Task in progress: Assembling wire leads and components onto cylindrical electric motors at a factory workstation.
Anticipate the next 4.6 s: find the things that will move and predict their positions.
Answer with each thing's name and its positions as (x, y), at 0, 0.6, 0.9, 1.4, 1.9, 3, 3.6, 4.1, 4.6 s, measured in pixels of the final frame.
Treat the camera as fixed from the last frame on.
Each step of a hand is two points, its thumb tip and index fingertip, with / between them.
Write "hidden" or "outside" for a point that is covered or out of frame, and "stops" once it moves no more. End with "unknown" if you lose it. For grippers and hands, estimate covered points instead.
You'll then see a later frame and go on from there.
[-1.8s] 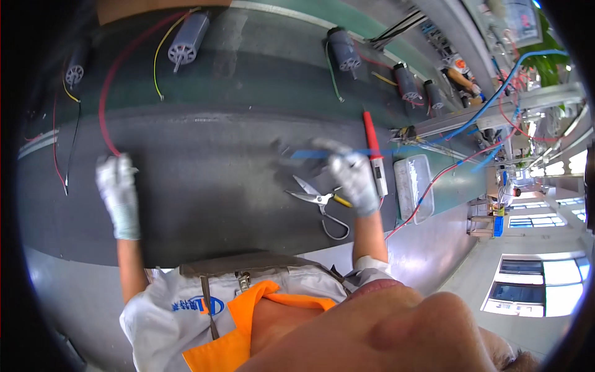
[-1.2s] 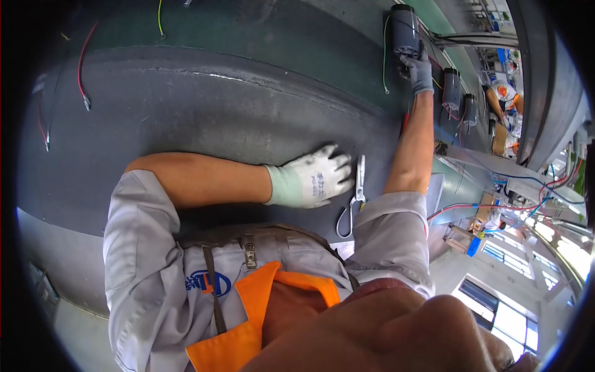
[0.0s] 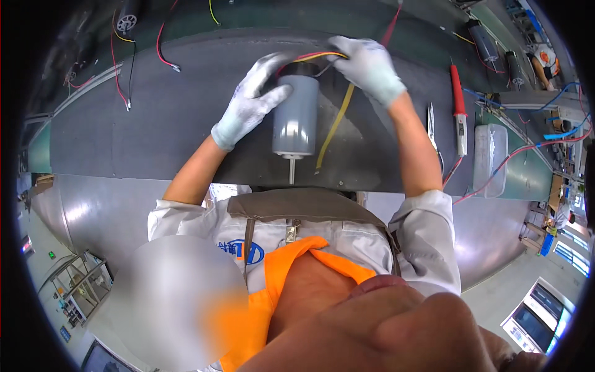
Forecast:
grey cylindrical motor with leads: (296, 112) (288, 117) (293, 129) (307, 144) (295, 140) (311, 148) (318, 153) stops
white cable tie: hidden hidden hidden hidden (318, 111) (344, 115) (353, 110) (354, 101) (356, 107)
left hand: (288, 87)/(289, 60) (287, 72)/(278, 78) (293, 80)/(283, 88) (321, 116)/(298, 112) (301, 96)/(280, 115) (333, 106)/(337, 98) (339, 114)/(348, 107) (340, 109)/(340, 106) (340, 114)/(347, 105)
right hand: (335, 60)/(335, 39) (378, 148)/(364, 125) (505, 150)/(504, 148) (514, 151)/(514, 147) (362, 120)/(351, 109) (350, 95)/(350, 76) (360, 107)/(357, 84) (368, 108)/(371, 82) (367, 106)/(370, 81)

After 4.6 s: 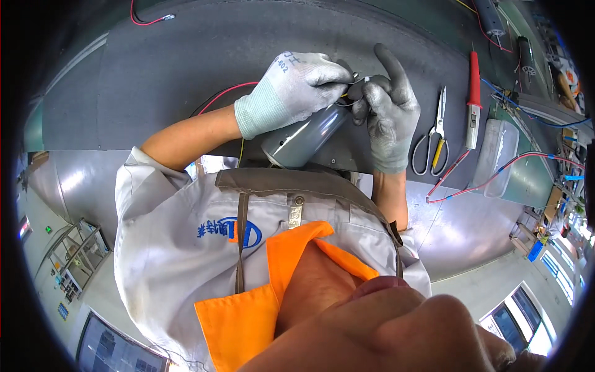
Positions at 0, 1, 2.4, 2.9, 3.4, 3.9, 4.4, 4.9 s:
scissors with a yellow handle: (438, 128) (438, 128) (438, 128) (438, 128) (438, 128) (439, 129) (426, 155) (377, 123)
grey cylindrical motor with leads: (307, 133) (308, 132) (307, 136) (320, 132) (312, 136) (316, 134) (305, 133) (305, 133)
white cable tie: (359, 81) (362, 74) (363, 85) (372, 74) (365, 109) (400, 76) (361, 63) (364, 63)
left hand: (338, 87)/(348, 78) (345, 79)/(348, 76) (345, 90)/(356, 74) (341, 93)/(341, 84) (321, 99)/(336, 88) (337, 104)/(340, 82) (368, 39)/(373, 62) (368, 32)/(374, 57)
right hand: (372, 82)/(379, 54) (375, 83)/(385, 54) (369, 92)/(374, 83) (392, 63)/(393, 64) (393, 89)/(376, 91) (429, 127)/(443, 115) (417, 185)/(433, 158) (370, 150)/(388, 112)

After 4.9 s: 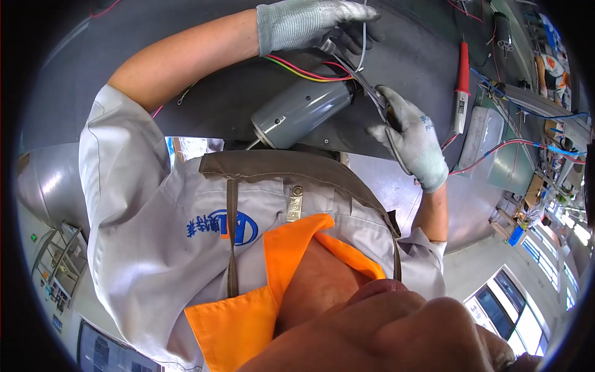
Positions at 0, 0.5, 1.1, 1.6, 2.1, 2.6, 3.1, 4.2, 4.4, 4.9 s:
red and white test probe: (462, 89) (462, 89) (462, 89) (462, 89) (462, 89) (462, 89) (462, 89) outside (461, 75) (480, 112)
blue test lead with clip: (527, 110) (527, 110) (527, 110) (486, 119) (475, 163) (474, 153) (464, 145) (483, 116) (491, 107) (506, 98)
scissors with a yellow handle: (379, 100) (420, 111) stops
white cable tie: (363, 42) (334, 43) (273, 53) stops
left hand: (371, 12)/(374, 37) (266, 104)/(285, 40) outside (316, 52)/(328, 63) (353, 34)/(363, 42) (363, 38)/(367, 45) (348, 36)/(365, 45) (299, 17)/(322, 24) (298, 14)/(321, 22) (162, 5)/outside
right hand: (366, 129)/(383, 92) (369, 119)/(373, 103) (474, 73)/(472, 67) (376, 92)/(366, 85) (372, 101)/(384, 56) (368, 98)/(380, 47) (363, 84)/(388, 45) (413, 15)/(416, 3) (457, 90)/(466, 84) (451, 82)/(452, 70)

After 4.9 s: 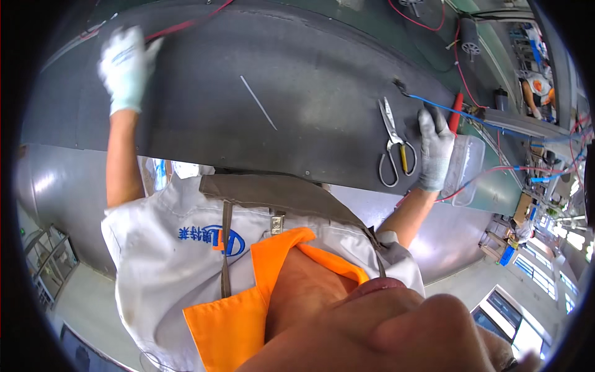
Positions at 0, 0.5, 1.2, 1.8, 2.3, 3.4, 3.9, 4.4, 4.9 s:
grey cylindrical motor with leads: (411, 3) (422, 1) (265, 74) (243, 103) (251, 101) (247, 121) (265, 135) (263, 135) (268, 137)
left hand: (159, 36)/(148, 27) (201, 180)/(213, 155) (234, 50)/(237, 38) (213, 89)/(222, 102) (213, 75)/(224, 95) (237, 81)/(242, 78) (265, 102)/(273, 100) (293, 94)/(264, 98) (297, 94)/(274, 98)
right hand: (424, 113)/(425, 100) (425, 21)/(429, 5) (292, 115)/(313, 67) (285, 133)/(271, 97) (273, 50)/(263, 36) (477, 180)/(478, 172) (470, 167)/(469, 161) (471, 152)/(476, 147) (474, 151)/(475, 147)

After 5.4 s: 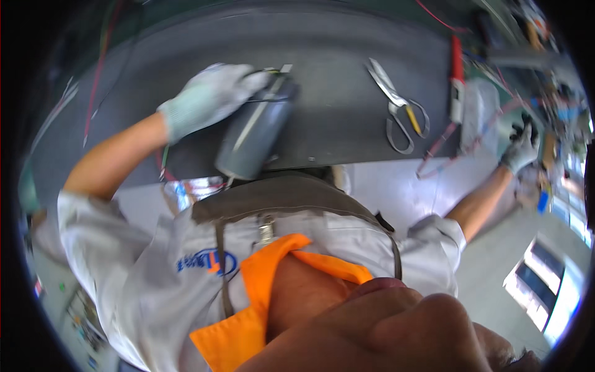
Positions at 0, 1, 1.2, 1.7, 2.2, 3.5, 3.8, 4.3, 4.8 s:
scissors with a yellow handle: (397, 101) (397, 101) (397, 101) (397, 101) (397, 101) (401, 134) (390, 126) (388, 121) (392, 118)
grey cylindrical motor with leads: (256, 130) (257, 135) (262, 133) (273, 137) (287, 136) (283, 133) (283, 133) (283, 133) (288, 64)
white cable tie: hidden (267, 61) (284, 60) (317, 67) (330, 74) (348, 55) (325, 60) (196, 125) hidden
left hand: (268, 76)/(248, 89) (263, 72)/(263, 85) (271, 74)/(272, 70) (300, 77)/(304, 71) (296, 90)/(299, 76) (340, 67)/(340, 77) (322, 29)/(338, 48) (210, 112)/(233, 106) (288, 66)/(265, 30)
right hand: (528, 127)/(529, 120) (297, 83)/(294, 66) (305, 67)/(301, 48) (310, 74)/(298, 61) (350, 64)/(347, 65) (406, 167)/(415, 139) (381, 145)/(389, 114) (383, 130)/(393, 101) (304, 56)/(299, 53)

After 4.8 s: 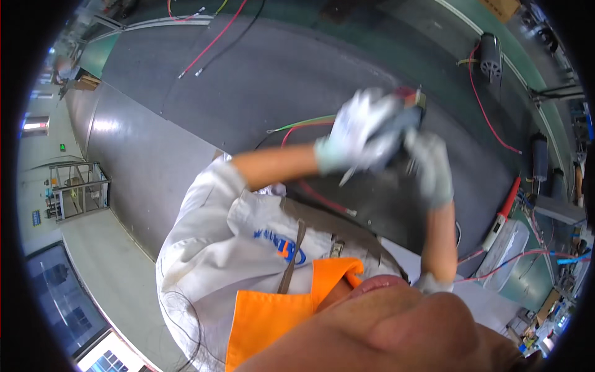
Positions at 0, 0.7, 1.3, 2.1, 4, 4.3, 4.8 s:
blue test lead with clip: hidden (566, 221) (508, 244) (495, 205) (498, 187) (545, 159) (545, 159)
grey cylindrical motor with leads: (390, 133) outside stops
grey cylindrical motor with leads: (490, 56) (490, 56) (490, 56) (490, 56) (490, 56) (490, 56) (460, 26)
left hand: (391, 135)/(390, 96) (361, 141)/(366, 151) (392, 98)/(402, 106) (401, 117)/(413, 126) (329, 77)/(323, 77) (311, 72)/(307, 47) (424, 42)/(419, 32)
right hand: (407, 134)/(401, 128) (540, 200)/(547, 200) (419, 168)/(418, 140) (414, 152)/(424, 116) (444, 165)/(440, 143) (471, 121)/(481, 105) (461, 53)/(473, 45)

